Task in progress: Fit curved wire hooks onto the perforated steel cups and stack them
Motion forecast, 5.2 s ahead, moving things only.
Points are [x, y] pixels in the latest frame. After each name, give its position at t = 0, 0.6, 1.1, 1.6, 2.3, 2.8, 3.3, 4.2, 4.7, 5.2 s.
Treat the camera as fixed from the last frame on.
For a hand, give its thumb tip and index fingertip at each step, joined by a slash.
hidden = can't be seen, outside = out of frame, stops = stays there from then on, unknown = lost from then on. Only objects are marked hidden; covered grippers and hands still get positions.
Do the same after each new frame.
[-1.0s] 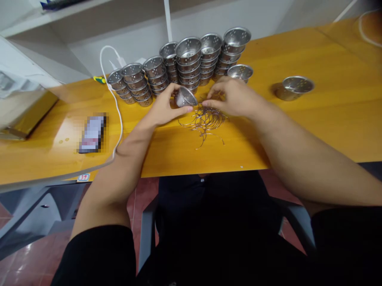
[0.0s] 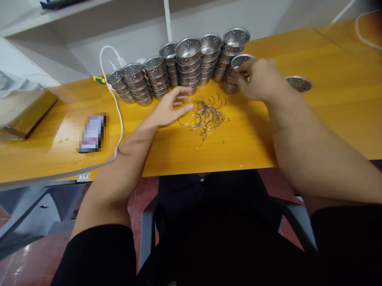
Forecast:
perforated steel cup: [298, 84] hidden hidden [283, 27] [185, 96] [186, 97] [183, 95] [222, 51] [249, 51] [249, 52]
left hand: [193, 109]/[190, 92] [192, 110]/[190, 94] [192, 112]/[191, 95] [193, 109]/[191, 89] [189, 114]/[187, 85] [192, 115]/[188, 87] [190, 106]/[182, 91] [188, 101]/[186, 88] [188, 105]/[185, 92] [189, 106]/[186, 93]
right hand: [233, 77]/[232, 84] [253, 47]/[252, 42] unknown

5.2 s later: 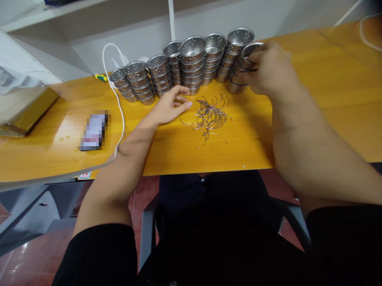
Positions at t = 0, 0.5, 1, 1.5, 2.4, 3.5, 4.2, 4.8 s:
perforated steel cup: [136, 70] [136, 70] [136, 70] [136, 70] [137, 70] [157, 61] [185, 91] [186, 88]
curved wire hook: hidden hidden hidden hidden hidden hidden [209, 97] [204, 86]
left hand: [192, 106]/[189, 93] [193, 107]/[189, 94] [193, 107]/[189, 95] [186, 90]/[183, 85] [147, 75]/[126, 60] [172, 76]/[144, 39] [200, 102]/[189, 80] [193, 103]/[184, 75]

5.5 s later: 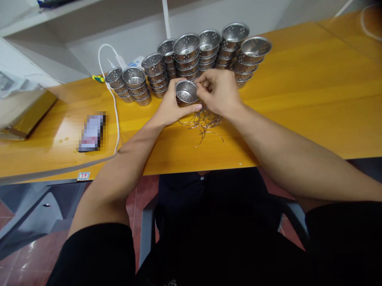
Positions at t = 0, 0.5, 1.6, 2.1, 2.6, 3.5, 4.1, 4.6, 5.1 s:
perforated steel cup: [255, 48] [255, 48] [255, 48] [255, 48] [255, 48] [255, 48] [255, 48] [251, 49] [267, 17]
perforated steel cup: [187, 93] [186, 94] [184, 95] [184, 95] [181, 92] [212, 82] [209, 84] stops
curved wire hook: [195, 85] [195, 86] [188, 96] [187, 98] [187, 92] hidden hidden hidden hidden
left hand: [196, 112]/[186, 80] [197, 112]/[186, 82] [195, 110]/[188, 86] [195, 111]/[188, 86] [190, 106]/[184, 79] [190, 106]/[186, 85] [190, 106]/[187, 89] [189, 105]/[187, 91] [192, 104]/[186, 86]
right hand: [187, 90]/[192, 90] [185, 88]/[193, 90] [183, 105]/[194, 95] [182, 105]/[193, 97] [185, 103]/[189, 99] [213, 90]/[216, 88] [242, 51]/[249, 33] [240, 67]/[255, 63] [206, 78]/[217, 73]

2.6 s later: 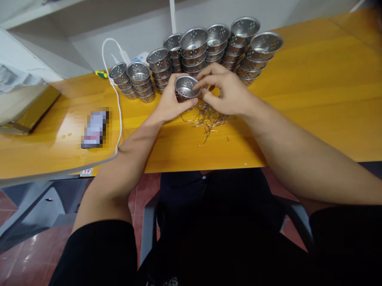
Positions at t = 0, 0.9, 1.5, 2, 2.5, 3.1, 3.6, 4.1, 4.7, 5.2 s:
perforated steel cup: [265, 45] [265, 45] [265, 45] [261, 44] [281, 8] [197, 89] [185, 87] [188, 90] [185, 83] [187, 88]
perforated steel cup: [187, 88] [219, 78] stops
curved wire hook: hidden hidden hidden hidden hidden hidden hidden [208, 106] [210, 84] [206, 74]
left hand: [195, 103]/[188, 75] [194, 103]/[190, 82] [195, 103]/[191, 85] [193, 103]/[191, 88] [197, 101]/[191, 83] [203, 110]/[197, 80] [194, 100]/[186, 71] [198, 106]/[190, 80] [194, 102]/[185, 71] [196, 102]/[187, 75]
right hand: [190, 100]/[194, 96] [218, 87]/[221, 86] [251, 46]/[259, 28] [247, 63]/[263, 60] [211, 74]/[223, 70] [191, 107]/[191, 87] [209, 110]/[210, 106] [211, 105]/[208, 106] [218, 90]/[213, 86] [196, 77]/[206, 77]

